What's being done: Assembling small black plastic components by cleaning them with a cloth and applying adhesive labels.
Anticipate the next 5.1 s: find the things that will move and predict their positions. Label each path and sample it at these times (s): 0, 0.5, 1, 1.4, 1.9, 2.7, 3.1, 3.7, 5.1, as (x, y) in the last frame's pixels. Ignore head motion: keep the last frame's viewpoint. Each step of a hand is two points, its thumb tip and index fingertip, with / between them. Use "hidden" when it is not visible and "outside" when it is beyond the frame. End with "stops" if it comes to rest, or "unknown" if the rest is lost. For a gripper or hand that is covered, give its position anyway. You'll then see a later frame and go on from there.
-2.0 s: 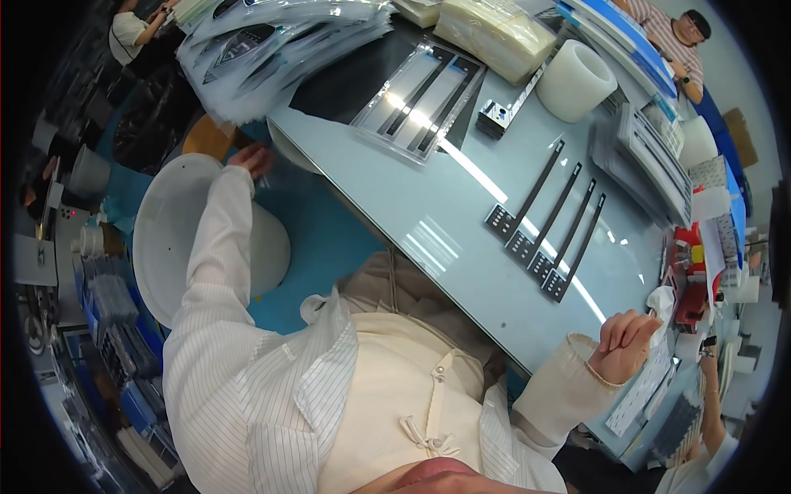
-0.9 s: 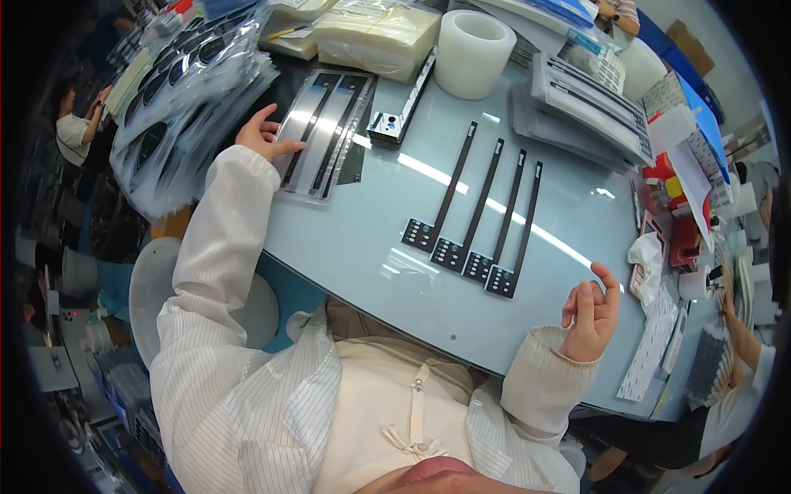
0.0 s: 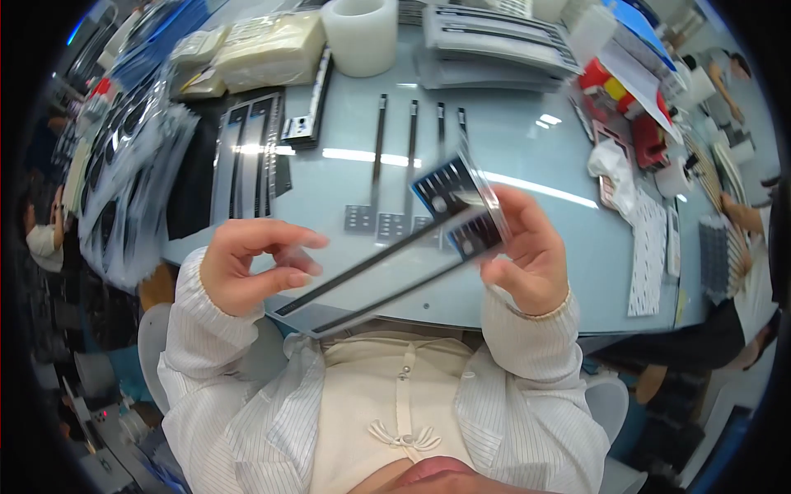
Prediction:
clear plastic backing sheet: (389, 253) (430, 281) (425, 264) (490, 284) (484, 282) (438, 281) (422, 239) (408, 240) (427, 299)
black L-shaped plastic strip: (377, 257) (423, 281) (396, 218) (312, 158) (342, 142) (379, 165) stops
black L-shaped plastic strip: (408, 290) (429, 336) (431, 322) (507, 328) (497, 328) (449, 328) (449, 309) (423, 313) (426, 169)
left hand: (296, 277)/(311, 240) (448, 307)/(409, 261) (387, 240)/(352, 259) (247, 96)/(260, 95) (312, 178)/(317, 159) (386, 257)/(377, 255) (458, 339)/(438, 297) (440, 342)/(432, 289) (379, 282)/(384, 233)
right hand: (481, 262)/(485, 193) (456, 305)/(456, 274) (486, 287)/(479, 258) (576, 284)/(570, 265) (573, 283)/(566, 265) (534, 275)/(515, 281) (477, 267)/(459, 279) (445, 270)/(419, 280) (523, 286)/(512, 307)

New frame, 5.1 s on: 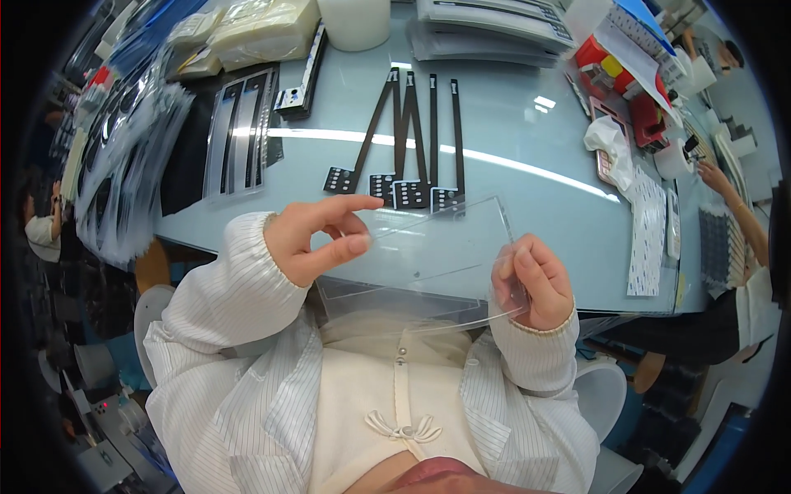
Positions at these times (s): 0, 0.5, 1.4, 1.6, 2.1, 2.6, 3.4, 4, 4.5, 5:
clear plastic backing sheet: (418, 269) (258, 318) hidden hidden hidden hidden hidden hidden hidden hidden
clear plastic backing sheet: (241, 133) (241, 133) (241, 133) (241, 133) (245, 136) (231, 149) (376, 262) (359, 289) (370, 265) (466, 270)
black L-shaped plastic strip: (230, 133) (230, 133) (230, 133) (230, 133) (233, 139) (216, 149) (392, 246) (363, 243) (316, 232) (263, 141)
black L-shaped plastic strip: (253, 132) (253, 132) (253, 132) (253, 132) (261, 129) (243, 132) (433, 287) (377, 312) (398, 308) (495, 306)
left hand: (365, 244)/(372, 196) (213, 305)/(216, 303) (231, 274)/(236, 265) (236, 239)/(229, 206) (239, 194)/(240, 165) (209, 176)/(207, 167) (312, 340)/(311, 331) (398, 263)/(339, 241) (326, 251)/(296, 266) (208, 115)/(216, 117)
right hand: (516, 251)/(505, 274) (477, 221)/(444, 240) (484, 195)/(463, 217) (471, 196)/(455, 217) (474, 196)/(459, 217) (454, 223)/(442, 240) (517, 151)/(482, 151) (408, 246)/(391, 225) (436, 240)/(418, 222) (568, 232)/(551, 213)

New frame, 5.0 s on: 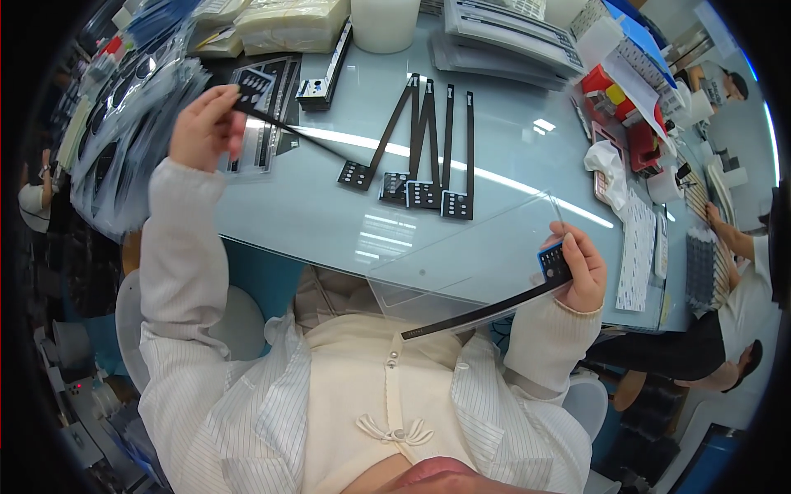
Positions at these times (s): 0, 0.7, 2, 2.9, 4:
clear plastic backing sheet: (470, 272) (455, 277) (409, 279) (367, 275) (219, 300)
black L-shaped plastic strip: (284, 126) (345, 119) (371, 121) stops
black L-shaped plastic strip: (494, 309) (484, 313) (422, 294) (237, 24) (384, 129)
left hand: (232, 91)/(239, 96) (285, 120)/(284, 136) (413, 314)/(438, 256) (154, 99)/(154, 90) (199, 286)/(201, 282)
right hand: (568, 241)/(553, 223) (551, 245)/(536, 230) (446, 263)/(419, 238) (459, 256)/(443, 241) (443, 259)/(424, 242)

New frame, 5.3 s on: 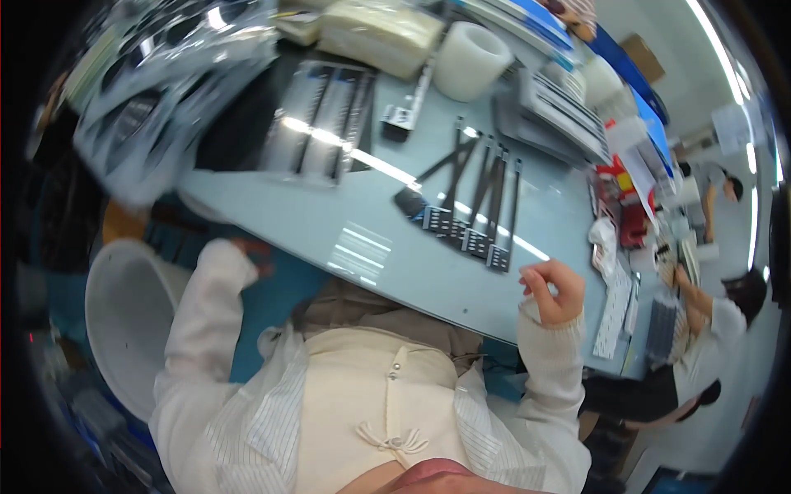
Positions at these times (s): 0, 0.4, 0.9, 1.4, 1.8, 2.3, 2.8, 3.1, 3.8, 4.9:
black L-shaped plastic strip: (483, 185) (483, 185) (479, 183) (492, 185) (492, 185) (492, 185) (492, 185) (492, 185) (491, 158) (467, 217)
black L-shaped plastic strip: (485, 191) (485, 191) (481, 193) (495, 192) (495, 192) (495, 192) (495, 192) (495, 192) hidden (473, 218)
black L-shaped plastic strip: (504, 196) (504, 196) (504, 196) (504, 196) (504, 196) (504, 196) (504, 196) (504, 196) (509, 161) (497, 233)
black L-shaped plastic strip: (514, 206) (514, 206) (514, 206) (514, 206) (514, 206) (514, 206) (514, 206) (514, 206) (525, 180) (506, 259)
black L-shaped plastic strip: (452, 183) (452, 183) (452, 183) (452, 183) (452, 183) (452, 183) (452, 183) (452, 183) (464, 157) (439, 199)
black L-shaped plastic strip: hidden hidden (490, 201) (499, 207) (499, 207) (499, 207) hidden hidden hidden (475, 248)
black L-shaped plastic strip: (439, 164) (436, 167) (419, 163) (418, 169) (402, 162) (409, 157) (406, 183) stops
black L-shaped plastic strip: (455, 173) (455, 173) (466, 176) (502, 168) (502, 168) (502, 168) (502, 168) (502, 168) (503, 142) (477, 179)
white cleaning cloth: (603, 243) (603, 243) (603, 243) (603, 243) (600, 242) (621, 244) (487, 205) (478, 210) (488, 185) (497, 162)
left hand: (260, 283)/(262, 270) (415, 201)/(428, 183) (412, 181)/(410, 165) (386, 229)/(410, 195) (383, 220)/(401, 204) (374, 198)/(406, 195) (368, 193)/(383, 168) (439, 299)/(462, 290) (466, 334)/(505, 302) (464, 333)/(504, 301)
right hand: (530, 279)/(526, 279) (493, 230)/(496, 203) (443, 270)/(440, 231) (486, 244)/(491, 200) (589, 248)/(602, 229) (637, 257)/(639, 234) (487, 264)/(485, 220) (473, 272)/(449, 220) (482, 225)/(463, 182) (479, 214)/(476, 161)

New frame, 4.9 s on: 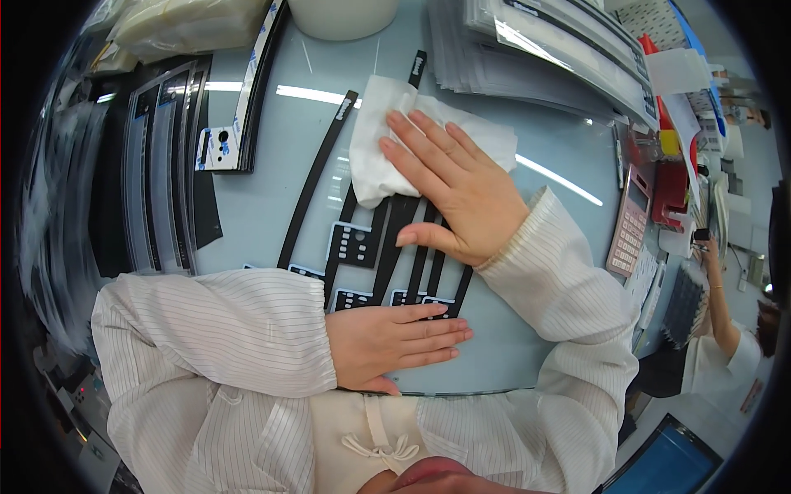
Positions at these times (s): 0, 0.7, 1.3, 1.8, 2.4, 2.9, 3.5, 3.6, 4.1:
black L-shaped plastic strip: (386, 241) (410, 169) (401, 200) (405, 169) (409, 165) (412, 139) (414, 135) (417, 134) (412, 141)
black L-shaped plastic strip: (400, 235) (426, 174) (409, 218) (419, 175) (415, 196) (430, 150) (432, 154) (435, 155) (436, 166)
black L-shaped plastic strip: (436, 266) (462, 181) (444, 247) (490, 243) stops
black L-shaped plastic strip: (463, 284) (495, 191) (474, 269) (514, 222) stops
black L-shaped plastic strip: (346, 210) (359, 182) (354, 187) (346, 192) (369, 148) (367, 142) stops
black L-shaped plastic strip: (418, 266) (440, 185) (424, 251) (430, 179) (430, 179) (449, 208) (455, 211) (455, 212) (450, 220)
black L-shaped plastic strip: (383, 185) (396, 170) (396, 170) (396, 170) (385, 137) (379, 132) (379, 135) (380, 133) (382, 140)
white cleaning cloth: (420, 142) (415, 259) (471, 167) (426, 258) (448, 284) (417, 317) (395, 324) (384, 324) (461, 315)
left hand: (397, 394)/(456, 348) (393, 395)/(444, 348) (403, 398)/(459, 347) (416, 408)/(463, 373) (361, 267)/(403, 207) (418, 260)/(467, 228) (419, 252)/(464, 228) (420, 252)/(464, 230) (413, 248)/(459, 230)
right hand: (395, 248)/(385, 142) (418, 332)/(391, 271) (464, 259)/(467, 158) (447, 338)/(423, 255) (487, 291)/(455, 275) (408, 391)/(392, 312) (398, 345)/(374, 309) (373, 366)/(353, 306) (421, 384)/(444, 304)

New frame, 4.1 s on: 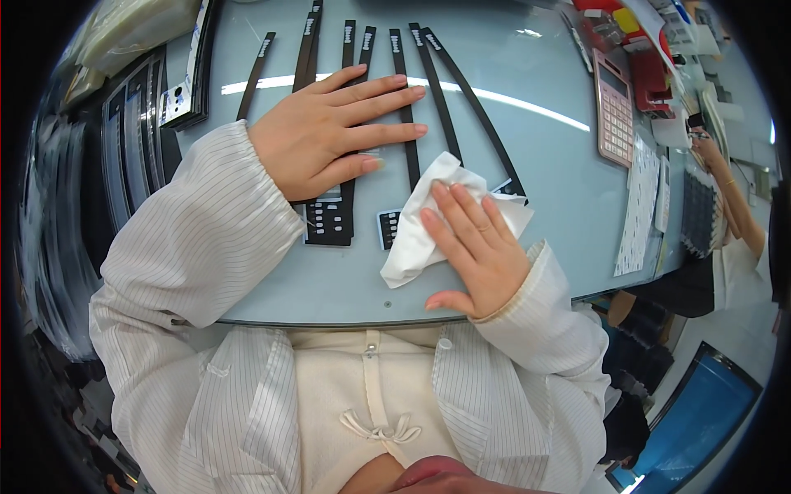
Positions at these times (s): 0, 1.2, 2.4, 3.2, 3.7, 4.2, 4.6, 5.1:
black L-shaped plastic strip: (347, 56) (346, 77) (346, 77) (418, 124) (407, 111) stops
black L-shaped plastic strip: (365, 58) (358, 99) (358, 99) (362, 136) (363, 124) stops
black L-shaped plastic strip: (303, 62) (282, 126) stops
black L-shaped plastic strip: (250, 93) (250, 93) (250, 93) (250, 93) (250, 93) (238, 151) (243, 137) (247, 131)
black L-shaped plastic strip: (313, 56) (311, 103) stops
white cleaning cloth: (445, 220) (528, 207) hidden hidden (363, 199) (292, 200) (286, 221) (594, 142)
left hand: (375, 157)/(418, 129) (452, 186)/(484, 145) (288, 275)/(317, 239) (297, 281)/(331, 242) (198, 221)/(200, 181) (217, 249)/(202, 187) (228, 245)/(224, 183) (224, 237)/(229, 187)
right hand: (421, 313)/(425, 214) (505, 249)/(501, 212) (427, 237)/(389, 215) (460, 227)/(423, 201) (365, 209)/(329, 176) (327, 248)/(277, 212) (317, 261)/(282, 235) (607, 171)/(609, 140)

